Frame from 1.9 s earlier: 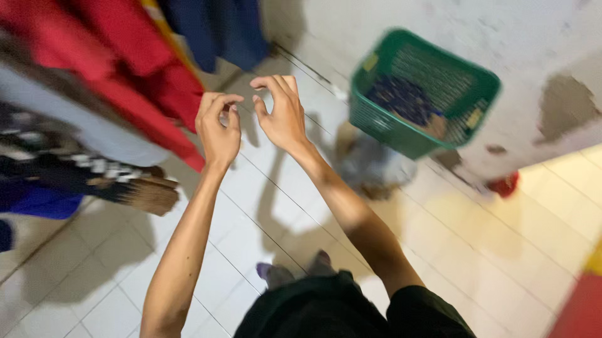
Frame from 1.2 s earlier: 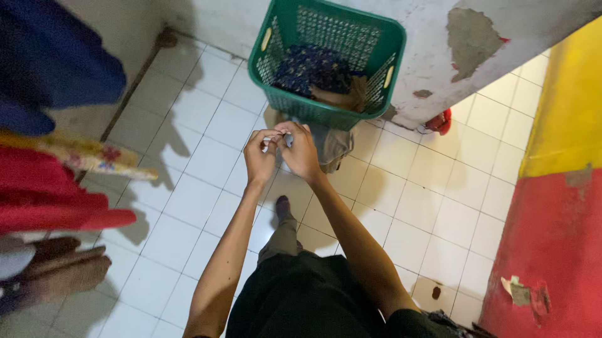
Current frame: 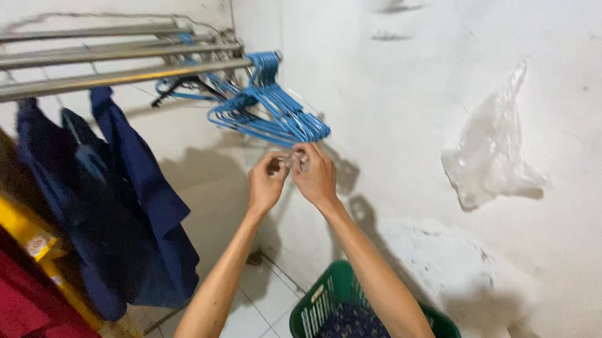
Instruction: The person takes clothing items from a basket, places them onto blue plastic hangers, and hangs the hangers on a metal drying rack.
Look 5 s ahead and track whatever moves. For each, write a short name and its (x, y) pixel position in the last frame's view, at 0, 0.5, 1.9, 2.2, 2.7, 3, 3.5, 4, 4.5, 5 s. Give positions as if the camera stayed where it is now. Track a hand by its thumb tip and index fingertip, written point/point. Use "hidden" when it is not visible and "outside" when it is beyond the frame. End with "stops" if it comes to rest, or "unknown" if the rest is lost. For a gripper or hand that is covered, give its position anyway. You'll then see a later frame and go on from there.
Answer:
blue plastic hanger: hidden hidden (310, 238) (323, 296) outside outside outside outside (383, 337) outside
navy leaf-patterned garment: (350, 322) (350, 322) (350, 322) (350, 322) (350, 322) (350, 322) (350, 322) (354, 308) (367, 315) outside
left hand: (286, 164)/(287, 156) (279, 121)/(270, 105) (316, 259)/(313, 243) (323, 315)/(325, 299) outside outside outside outside outside (336, 324)/(347, 333)
right hand: (294, 158)/(295, 149) (296, 126)/(297, 117) (317, 276)/(320, 267) (328, 322)/(329, 319) outside outside outside outside outside outside

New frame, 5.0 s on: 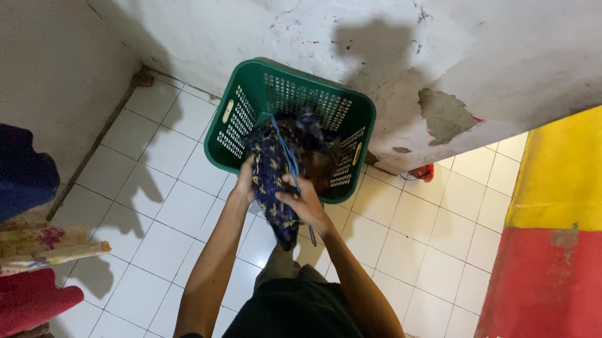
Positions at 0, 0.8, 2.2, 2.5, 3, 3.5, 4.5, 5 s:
blue plastic hanger: (293, 169) (307, 198) (290, 214) (268, 208) (308, 201) (324, 222) (269, 212) (302, 210)
navy leaf-patterned garment: (275, 174) (270, 217) (239, 253) (252, 251) (265, 243) (268, 235) (226, 268) (253, 251)
left hand: (258, 154)/(272, 154) (253, 251)/(270, 239) (179, 237)/(180, 235) (238, 231)/(221, 203) (219, 197)/(223, 190) (241, 220)/(242, 194) (253, 227)/(256, 216) (236, 206)/(233, 207)
right hand: (278, 193)/(279, 184) (286, 208)/(287, 196) (284, 209)/(279, 204) (269, 217)/(259, 200) (309, 206)/(301, 206) (311, 201)/(305, 191) (258, 236)/(260, 226) (282, 220)/(285, 214)

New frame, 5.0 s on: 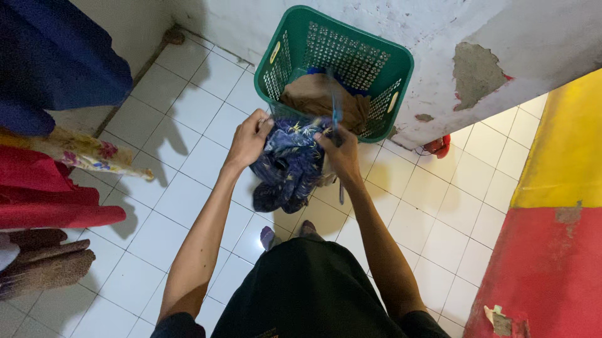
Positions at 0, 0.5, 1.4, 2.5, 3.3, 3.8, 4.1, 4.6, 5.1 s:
blue plastic hanger: (336, 127) (320, 122) (313, 124) (301, 116) (289, 129) (278, 137) (283, 152) (290, 133) (304, 134)
navy leaf-patterned garment: (290, 161) (286, 165) (273, 164) (279, 153) (274, 154) (284, 170) (274, 170) (284, 171) (286, 165)
left hand: (273, 123)/(269, 126) (274, 141)/(277, 128) (273, 124)/(285, 122) (255, 111)/(259, 100) (224, 116)/(228, 112) (215, 125)/(216, 121) (219, 132)/(221, 129) (245, 139)/(248, 129) (232, 104)/(245, 106)
right hand: (317, 135)/(319, 132) (310, 137)/(318, 138) (326, 124)/(329, 138) (342, 118)/(336, 123) (318, 136)/(319, 139) (298, 146)/(297, 148) (298, 160)/(297, 154) (293, 132)/(301, 140) (306, 131)/(312, 134)

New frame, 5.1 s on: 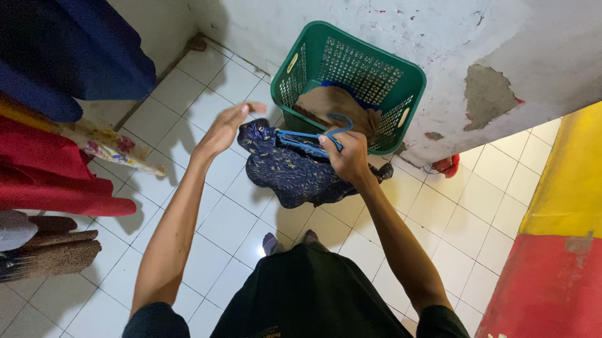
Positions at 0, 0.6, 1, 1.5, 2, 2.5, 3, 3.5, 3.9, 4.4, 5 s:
blue plastic hanger: (318, 140) (334, 133) (339, 132) (333, 143) (334, 139) (317, 120) (280, 110) (267, 110) (269, 105) (265, 106) (257, 103)
navy leaf-patterned garment: (299, 169) (301, 162) (303, 162) (310, 173) (309, 169) (310, 164) (305, 153) (294, 152) stops
left hand: (249, 109)/(261, 111) (252, 126)/(251, 116) (260, 139)/(254, 127) (275, 141)/(269, 149) (276, 135)/(278, 129) (274, 123)/(275, 123) (259, 118)/(267, 109) (255, 112)/(259, 115) (258, 108)/(261, 110) (253, 107)/(255, 109) (243, 102)/(245, 105)
right hand: (320, 137)/(325, 140) (344, 131)/(351, 142) (349, 129)/(355, 138) (343, 140)/(350, 148) (344, 138)/(352, 148) (355, 128)/(355, 117) (354, 127)/(353, 119) (359, 124)/(360, 119) (334, 154)/(349, 152) (359, 128)/(358, 118) (370, 137)/(382, 137)

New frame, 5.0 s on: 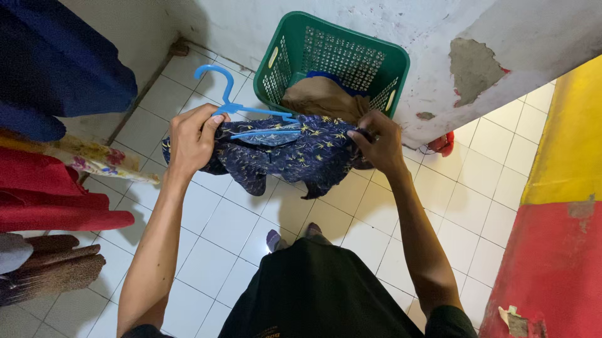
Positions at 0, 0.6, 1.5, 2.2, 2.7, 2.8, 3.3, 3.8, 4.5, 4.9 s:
blue plastic hanger: (235, 112) (249, 120) (273, 132) (307, 122) (308, 124) (310, 124) (306, 128) (314, 130) (322, 128) (306, 135)
navy leaf-patterned garment: (280, 152) (279, 160) (271, 171) (289, 163) (291, 163) (292, 163) (294, 167) (296, 167) (291, 162) (289, 164)
left hand: (220, 112)/(223, 115) (233, 122)/(237, 125) (257, 135)/(259, 133) (236, 150)/(232, 140) (250, 136)/(252, 132) (252, 139)/(251, 134) (260, 146)/(262, 141) (265, 154)/(266, 144) (229, 153)/(215, 149) (268, 157)/(265, 128)
right hand: (352, 132)/(364, 131) (323, 144)/(325, 126) (304, 145)/(303, 133) (335, 120)/(333, 116) (331, 121)/(333, 119) (331, 123)/(327, 117) (329, 124)/(326, 121) (323, 125)/(317, 132) (333, 124)/(331, 131) (308, 138)/(310, 139)

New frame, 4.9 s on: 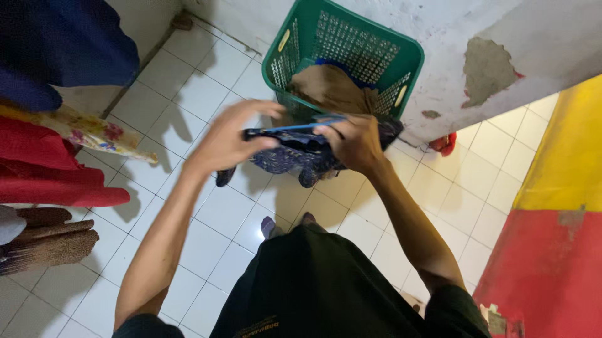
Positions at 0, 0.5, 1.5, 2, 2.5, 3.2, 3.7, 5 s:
blue plastic hanger: (318, 125) (280, 108) (282, 115) (241, 106) (241, 112) (254, 119) (291, 101) (345, 82)
navy leaf-patterned garment: (296, 152) (293, 148) (295, 143) (289, 139) (290, 141) (282, 152) (290, 150) (322, 136)
left hand: (277, 143)/(277, 112) (272, 117)/(273, 121) (273, 124)/(281, 118) (229, 112)/(241, 110) (229, 117)/(239, 117) (243, 125)/(251, 125) (257, 132)/(254, 113) (265, 134)/(269, 118)
right hand: (319, 128)/(320, 129) (354, 120)/(358, 123) (328, 128)/(334, 134) (361, 113)/(361, 110) (376, 107)/(366, 99) (344, 117)/(349, 99) (321, 106)/(318, 101) (341, 76)/(343, 75)

